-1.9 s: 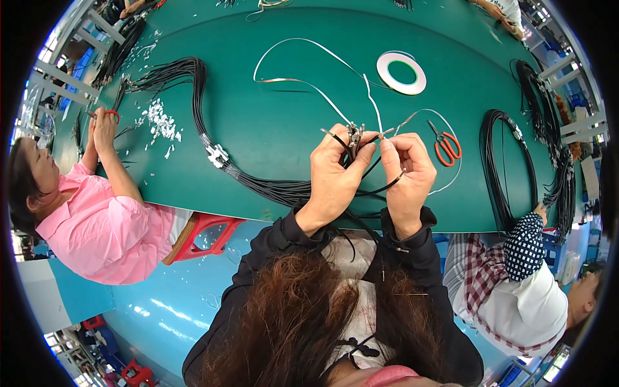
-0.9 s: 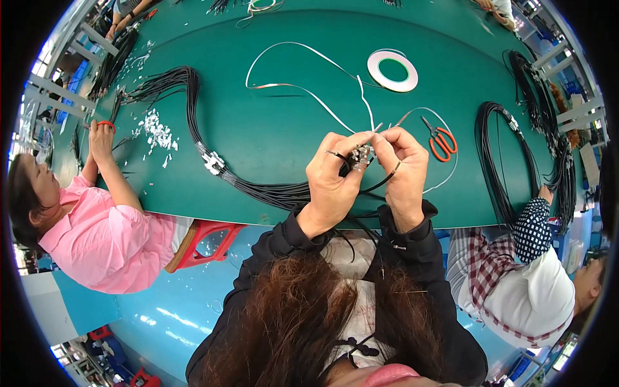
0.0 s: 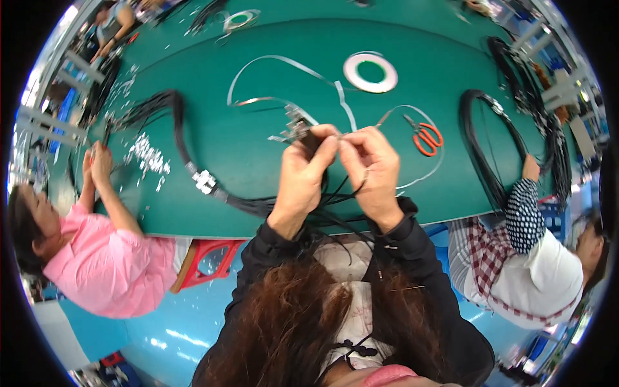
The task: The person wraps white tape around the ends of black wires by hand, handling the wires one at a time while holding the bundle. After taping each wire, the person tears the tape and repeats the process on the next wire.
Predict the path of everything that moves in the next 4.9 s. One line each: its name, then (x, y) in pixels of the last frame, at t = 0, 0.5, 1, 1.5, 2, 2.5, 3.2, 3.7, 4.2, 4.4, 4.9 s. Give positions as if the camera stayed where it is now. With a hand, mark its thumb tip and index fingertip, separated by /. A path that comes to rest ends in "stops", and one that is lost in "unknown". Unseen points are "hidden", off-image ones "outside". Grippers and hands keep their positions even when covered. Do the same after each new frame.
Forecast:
bundle of black wires: (250, 205) (256, 207) (255, 206) (251, 208) (253, 208) (252, 206) (253, 203) (253, 206) (255, 206) (258, 205) (262, 200)
left hand: (332, 141)/(335, 136) (329, 140)/(330, 134) (336, 144)/(330, 135) (333, 146)/(333, 143) (331, 145)/(335, 146) (330, 144)/(337, 150) (338, 149)/(338, 149) (339, 150)/(334, 146) (338, 147)/(338, 147) (343, 145)/(343, 145) (345, 137)/(344, 137)
right hand: (342, 145)/(343, 144) (342, 146)/(341, 144) (347, 143)/(348, 143) (342, 146)/(344, 144) (344, 145)/(342, 141) (346, 146)/(344, 137) (350, 144)/(347, 140) (349, 147)/(348, 140) (354, 149)/(354, 144) (358, 148)/(359, 145) (355, 153)/(357, 150)

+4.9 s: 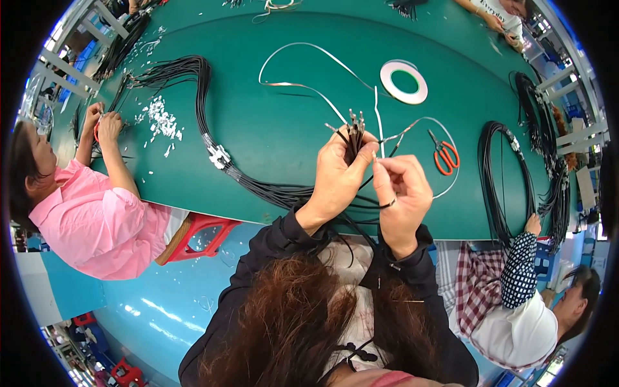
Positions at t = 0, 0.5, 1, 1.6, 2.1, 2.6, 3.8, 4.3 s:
bundle of black wires: (271, 193) (260, 197) (257, 192) (263, 195) (258, 193) (268, 188) stops
strip of white tape: (375, 156) (398, 148) (411, 135) (413, 139) (406, 144) (394, 146) (378, 151) (378, 151)
left hand: (372, 146)/(370, 146) (372, 141)/(381, 129) (368, 123)/(373, 127) (367, 116)/(376, 128) (367, 134)/(369, 136) (368, 146)/(368, 140) (365, 148)/(367, 144) (370, 154)/(371, 149)
right hand: (379, 166)/(381, 164) (400, 164)/(400, 162) (415, 147)/(413, 142) (416, 150)/(415, 145) (411, 156)/(411, 152) (398, 158)/(398, 154) (382, 162)/(383, 155) (381, 161)/(382, 157)

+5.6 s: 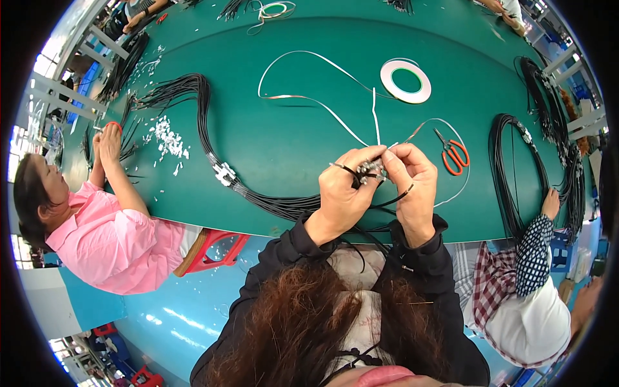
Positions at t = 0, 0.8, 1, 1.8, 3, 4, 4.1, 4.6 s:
strip of white tape: (385, 148) (369, 141) (386, 142) (371, 140) (376, 146) stops
left hand: (376, 163)/(378, 152) (366, 149)/(367, 140) (375, 148)/(376, 139) (365, 147)/(367, 146) (365, 155)/(370, 158) (366, 154)/(371, 153) (366, 153)/(371, 153) (366, 154)/(373, 164)
right hand: (389, 156)/(386, 157) (377, 149)/(375, 146) (385, 150)/(384, 146) (377, 147)/(375, 142) (381, 155)/(378, 150) stops

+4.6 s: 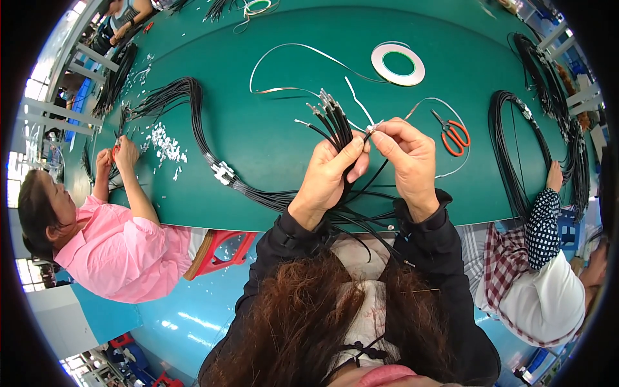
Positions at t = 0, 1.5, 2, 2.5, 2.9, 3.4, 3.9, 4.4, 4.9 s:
strip of white tape: (371, 128) (380, 155) (434, 116) (404, 125) (386, 143) (385, 142) (383, 141) (372, 152) (401, 146)
left hand: (358, 139)/(366, 149) (374, 152)/(375, 170) (362, 129)/(371, 136) (377, 151)/(377, 154) (377, 158)/(380, 165) (373, 156)/(378, 166) (370, 158)/(375, 157) (357, 159)/(359, 160) (364, 148)/(369, 148)
right hand: (378, 137)/(374, 132) (388, 153)/(382, 154) (443, 125)/(435, 118) (413, 136)/(405, 128) (391, 155)/(383, 148) (387, 154)/(379, 146) (387, 153)/(378, 147) (386, 160)/(378, 157) (406, 150)/(402, 153)

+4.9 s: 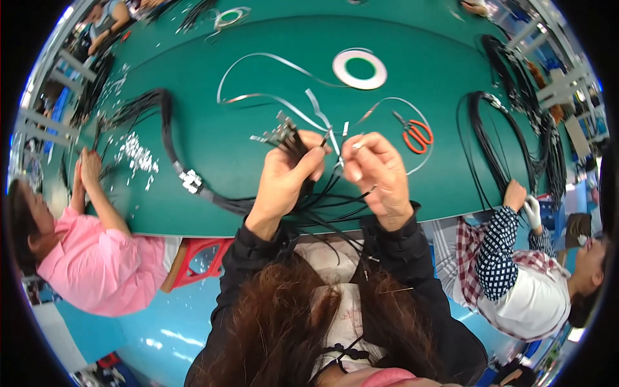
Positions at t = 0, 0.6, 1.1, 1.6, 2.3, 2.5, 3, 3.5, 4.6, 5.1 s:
strip of white tape: (357, 145) (338, 141) (335, 146) (339, 145) (346, 148) (348, 147) (347, 138) (334, 140) stops
left hand: (320, 150)/(326, 150) (324, 154)/(334, 146) (325, 148)/(333, 148) (330, 153)/(333, 156) (334, 160)/(337, 152) (336, 161)/(341, 151) (336, 155)/(341, 142) (326, 152)/(328, 142) (321, 147)/(330, 146) (323, 150)/(332, 157)
right hand: (362, 149)/(358, 152) (346, 154)/(343, 150) (346, 152)/(341, 146) (344, 154)/(343, 149) (349, 155)/(351, 149) (351, 152)/(353, 150) (350, 148)/(347, 145) (339, 148)/(337, 146) (340, 148)/(337, 141) (342, 147)/(336, 139)

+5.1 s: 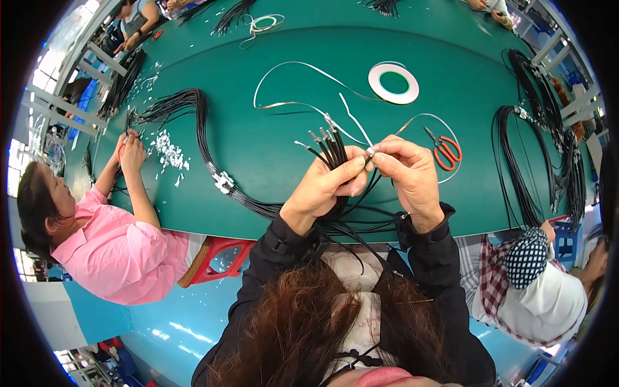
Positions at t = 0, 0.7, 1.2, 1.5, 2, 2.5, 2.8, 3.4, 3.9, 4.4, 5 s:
strip of white tape: (370, 151) (371, 148) (368, 147) (365, 146) (364, 149) (365, 161) (375, 142) (380, 146) (439, 133) (377, 131) (372, 141)
left hand: (361, 159)/(368, 166) (363, 158)/(366, 158) (356, 154)/(364, 166) (352, 151)/(358, 166) (350, 154)/(351, 170) (358, 162)/(359, 176) (359, 148)/(364, 159) (369, 156)/(375, 165) (359, 147)/(367, 152) (370, 165)/(375, 175) (361, 163)/(370, 180)
right hand: (379, 157)/(374, 150) (379, 154)/(374, 149) (376, 155)/(371, 148) (372, 154)/(366, 148) (370, 154)/(365, 150) (374, 162)/(370, 162) (382, 149)/(374, 145) (385, 154)/(378, 143) (444, 143)/(436, 130) (383, 145)/(375, 134) (375, 152)/(367, 147)

